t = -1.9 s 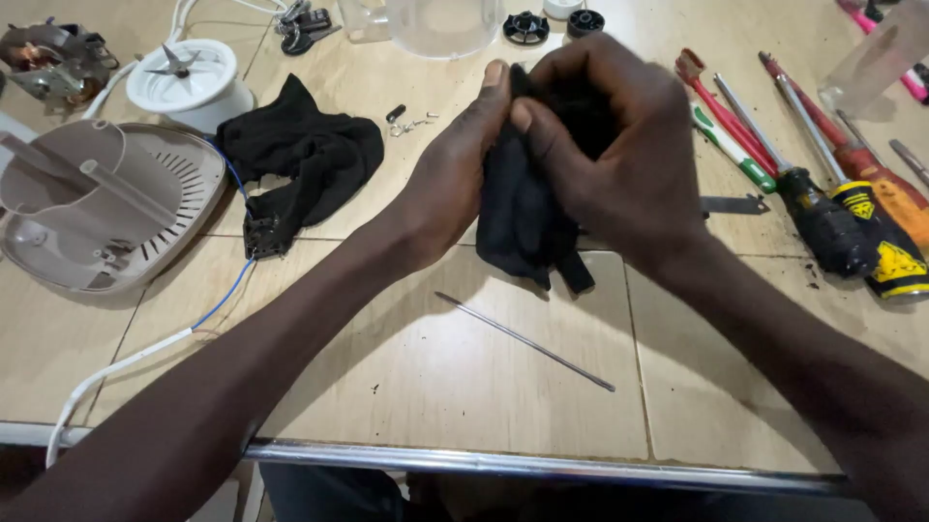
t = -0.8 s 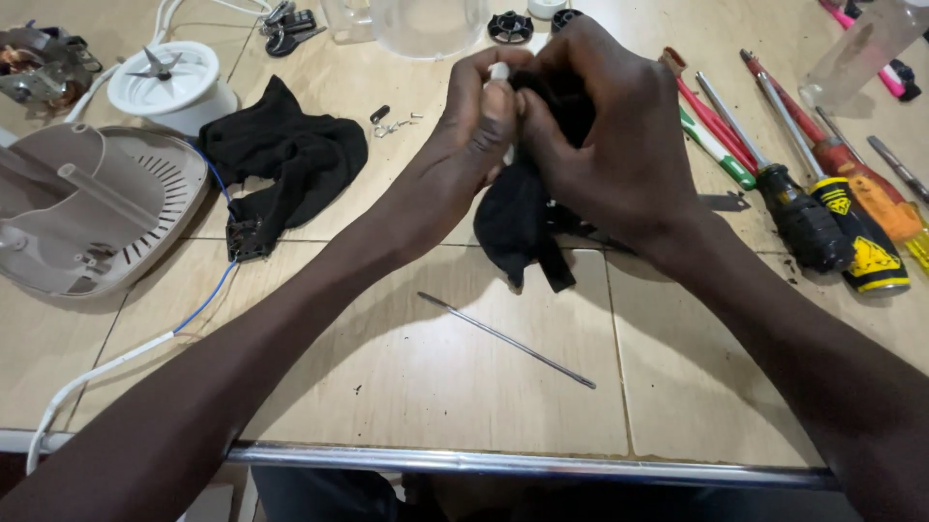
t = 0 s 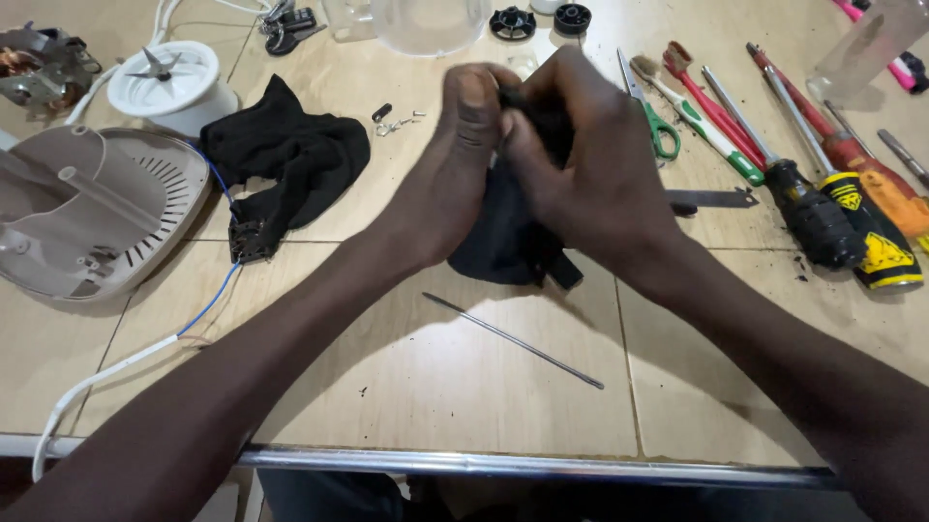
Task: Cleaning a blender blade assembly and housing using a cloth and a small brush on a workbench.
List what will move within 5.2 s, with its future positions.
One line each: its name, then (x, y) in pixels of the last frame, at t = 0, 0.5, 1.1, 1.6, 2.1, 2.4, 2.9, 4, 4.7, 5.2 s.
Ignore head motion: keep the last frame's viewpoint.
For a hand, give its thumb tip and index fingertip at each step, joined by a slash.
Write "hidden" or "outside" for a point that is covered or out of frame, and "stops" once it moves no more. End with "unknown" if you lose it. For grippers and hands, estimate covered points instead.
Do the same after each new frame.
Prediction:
black cleaning cloth: (508, 218) (521, 211) (506, 218) (499, 223) (519, 215) (492, 208) (508, 236) (517, 245) (512, 239) (507, 238)
grey plastic disc with centre hole: (488, 83) (487, 83) (487, 69) (485, 64) (502, 140) (475, 90) (460, 103) outside (108, 37) (144, 52)
left hand: (469, 82)/(519, 95) (489, 101)/(516, 104) (461, 75)/(510, 72) (460, 67)/(515, 71) (488, 77)/(557, 96) (438, 25)/(513, 149) (397, 22)/(491, 115) outside (151, 72)/(94, 3) (174, 92)/outside
right hand: (507, 118)/(531, 114) (516, 97)/(531, 83) (494, 131)/(512, 131) (491, 144)/(503, 137) (520, 99)/(540, 98) (477, 136)/(493, 119) (481, 173)/(476, 168) (501, 192)/(505, 169) stops

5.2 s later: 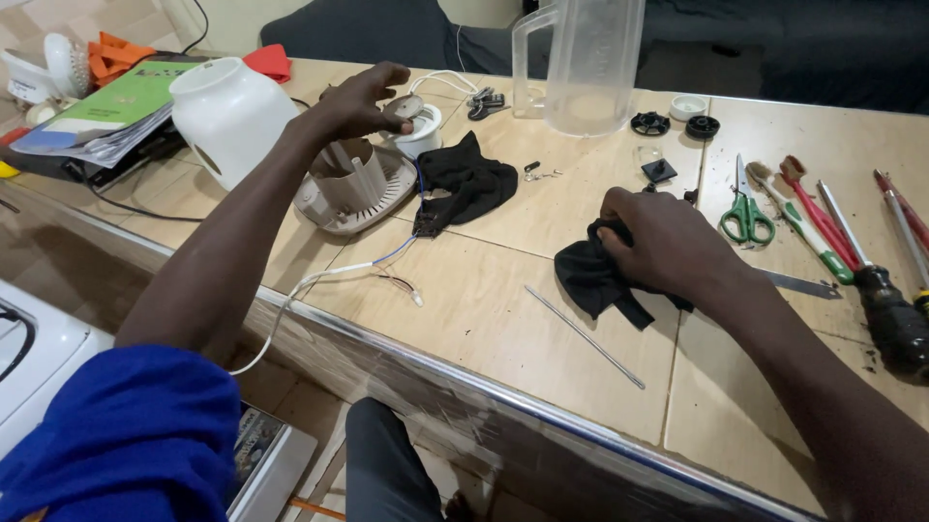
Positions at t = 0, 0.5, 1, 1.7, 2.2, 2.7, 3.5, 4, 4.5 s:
black cleaning cloth: (598, 273) (603, 275) (764, 114) (866, 92) (739, 153) (669, 197) (655, 204) stops
small black rubber foot: (691, 196) (691, 196) hidden hidden (639, 160) (638, 151) (634, 151) (642, 154) hidden
left hand: (412, 132)/(407, 75) (479, 150)/(490, 110) (567, 190)/(570, 168) (690, 185)/(704, 190) (632, 162)/(638, 141) (630, 157)/(634, 150) (626, 147)/(636, 147) (637, 164)/(641, 153) (633, 160)/(640, 162)
right hand: (604, 236)/(613, 224) (570, 261)/(592, 214) (793, 75)/(792, 38) outside (736, 97)/(755, 58) (658, 133)/(671, 124) (646, 146)/(652, 130) (649, 146)/(668, 134) (621, 157)/(635, 147)

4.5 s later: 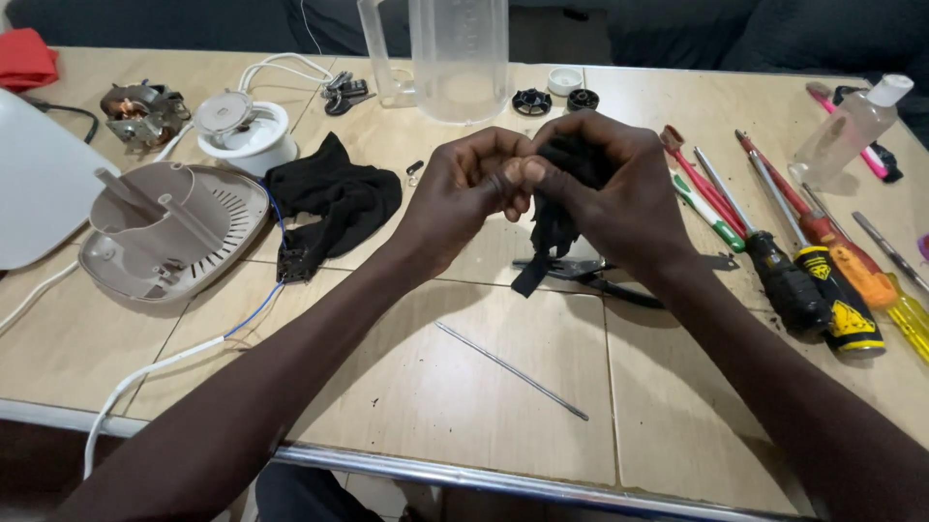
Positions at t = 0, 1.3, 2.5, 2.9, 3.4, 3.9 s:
black cleaning cloth: (559, 206) (561, 194) (569, 204) (537, 260) (556, 255) (556, 255)
grey plastic disc with centre hole: (225, 112) (225, 112) (225, 112) (225, 112) (229, 109) (210, 71)
small black rubber foot: hidden hidden (547, 163) (499, 259) stops
left hand: (529, 166)/(537, 166) (528, 156)/(534, 191) (554, 185)/(526, 206) (498, 244)/(474, 259) (259, 153)/(264, 77) (256, 105)/(221, 18)
right hand: (517, 169)/(530, 153) (552, 133)/(557, 126) (552, 153)/(575, 144) (511, 228)/(511, 209) (722, 117)/(725, 124) (681, 176)/(705, 177)

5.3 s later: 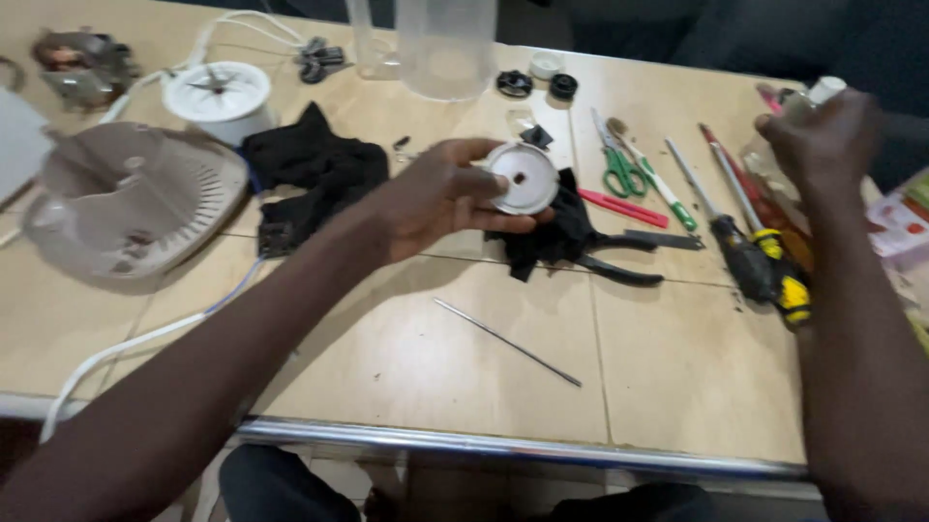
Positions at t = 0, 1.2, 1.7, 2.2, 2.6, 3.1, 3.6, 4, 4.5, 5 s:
grey plastic disc with centre hole: (520, 178) (525, 184) (527, 184) (525, 178) (500, 164) (494, 158) (472, 144) (492, 141) (483, 132) (491, 145)
red toothbrush: (617, 206) (617, 206) (617, 206) (617, 206) (617, 206) (601, 110) (540, 157) (544, 129) (535, 136) (548, 135)
small clear bottle with white cap: (795, 123) (582, 151) (704, 74) (737, 110) stops
left hand: (509, 189)/(532, 165) (509, 183)/(525, 174) (507, 185)/(520, 172) (501, 181)/(517, 167) (482, 165)/(494, 152) (474, 163)/(489, 161) (461, 157)/(456, 154) (481, 157)/(493, 131) (469, 158)/(479, 116) (471, 159)/(487, 123)
right hand: (756, 121)/(798, 138) (588, 151)/(545, 141) (659, 91)/(698, 69) (702, 105)/(740, 110) (671, 129)/(670, 112) (629, 120)/(617, 120) (565, 172)/(559, 164) (552, 176)/(536, 144) (565, 211)/(533, 147) (565, 167)/(533, 143)

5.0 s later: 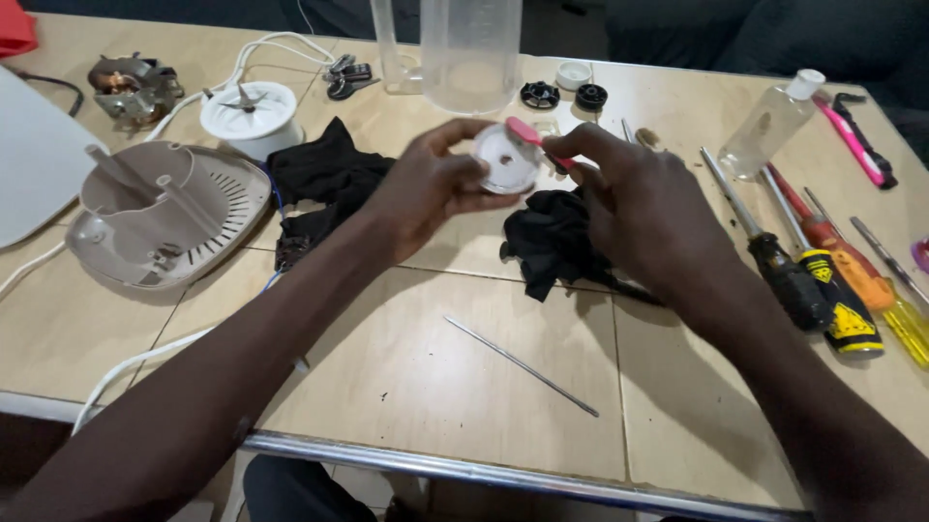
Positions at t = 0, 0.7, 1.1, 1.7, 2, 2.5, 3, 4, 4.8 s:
grey plastic disc with centre hole: (505, 160) (478, 145) (469, 119) (466, 109) (495, 131) (490, 131) (506, 157) (500, 147) (503, 130)
red toothbrush: (552, 152) (541, 155) (545, 156) (539, 129) (567, 123) (580, 106) (527, 148) (542, 134) (570, 109)
left hand: (488, 173)/(506, 136) (470, 143)/(483, 150) (468, 127)/(477, 130) (467, 121)/(471, 111) (486, 140)/(494, 127) (487, 138)/(490, 128) (499, 158)/(513, 158) (495, 153)/(505, 152) (471, 118)/(495, 143)
right hand: (585, 180)/(552, 157) (570, 173)/(546, 149) (580, 179)/(549, 154) (572, 161)/(555, 134) (600, 145)/(588, 125) (606, 128)/(598, 108) (554, 170)/(546, 156) (566, 157)/(555, 149) (588, 129)/(582, 118)

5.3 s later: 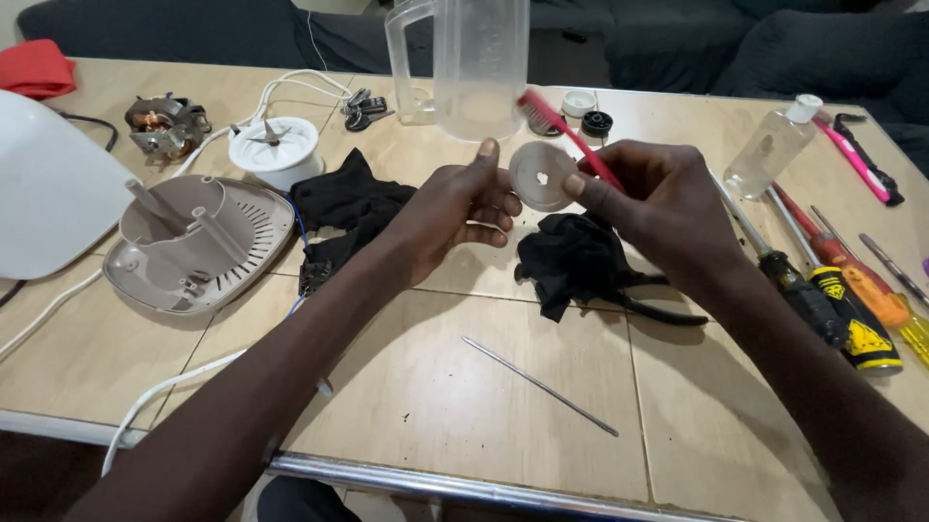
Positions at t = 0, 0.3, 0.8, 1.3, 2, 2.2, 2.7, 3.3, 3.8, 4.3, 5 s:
black cleaning cloth: (572, 264) (572, 264) (572, 264) (572, 264) (572, 264) (572, 264) (572, 264) (574, 257) (558, 224) (622, 178) (564, 240)
grey plastic disc with centre hole: (543, 177) (554, 166) (518, 154) (519, 155) (519, 162) (509, 152) (517, 172) (516, 175) (532, 195) (540, 172) (536, 200)
red toothbrush: (573, 139) (594, 109) (592, 98) (571, 145) (577, 153) (577, 175) (700, 150) (705, 206) stops
left hand: (494, 139)/(521, 189) (521, 201)/(566, 149) (491, 173)/(528, 102) (486, 159)/(534, 107) (499, 183)/(531, 111) (491, 172)/(519, 102) (511, 190)/(530, 126) (514, 183)/(532, 128) (541, 202)/(555, 140) (521, 197)/(550, 122) (540, 220)/(554, 152)
right hand: (565, 181)/(576, 190) (592, 164)/(605, 189) (614, 131)/(611, 138) (588, 159)/(593, 159) (595, 166)/(605, 169) (599, 190)/(601, 199) (719, 165)/(715, 157) (586, 213)/(578, 202) (560, 204)/(548, 190) (665, 127)/(678, 129) (559, 184)/(561, 178)

